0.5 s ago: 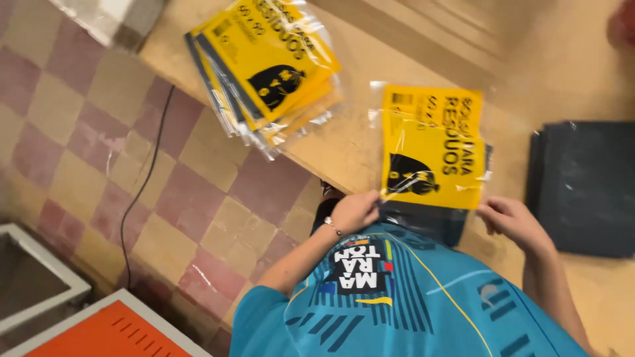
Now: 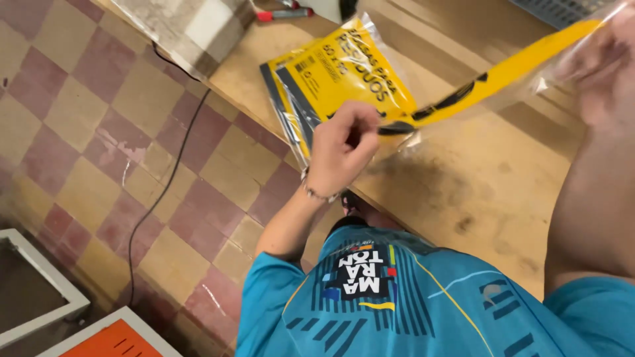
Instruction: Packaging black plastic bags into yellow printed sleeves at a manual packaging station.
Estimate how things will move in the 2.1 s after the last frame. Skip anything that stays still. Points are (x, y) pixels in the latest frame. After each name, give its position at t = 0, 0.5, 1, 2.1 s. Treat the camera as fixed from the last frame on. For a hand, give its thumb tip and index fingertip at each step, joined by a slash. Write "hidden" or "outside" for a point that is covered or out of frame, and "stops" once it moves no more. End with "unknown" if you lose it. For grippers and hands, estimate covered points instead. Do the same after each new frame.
yellow printed sleeve with black bags: (491, 81) (344, 87) (340, 89) (333, 100)
stack of filled yellow sleeves: (332, 87) (332, 87) (331, 102) (331, 114)
left hand: (368, 132)/(377, 124) (327, 160)/(332, 160) (304, 101)/(302, 105) (302, 119)/(276, 117)
right hand: (617, 10)/(600, 58) (385, 75)/(400, 84) (348, 80)/(367, 61) (349, 68)/(375, 71)

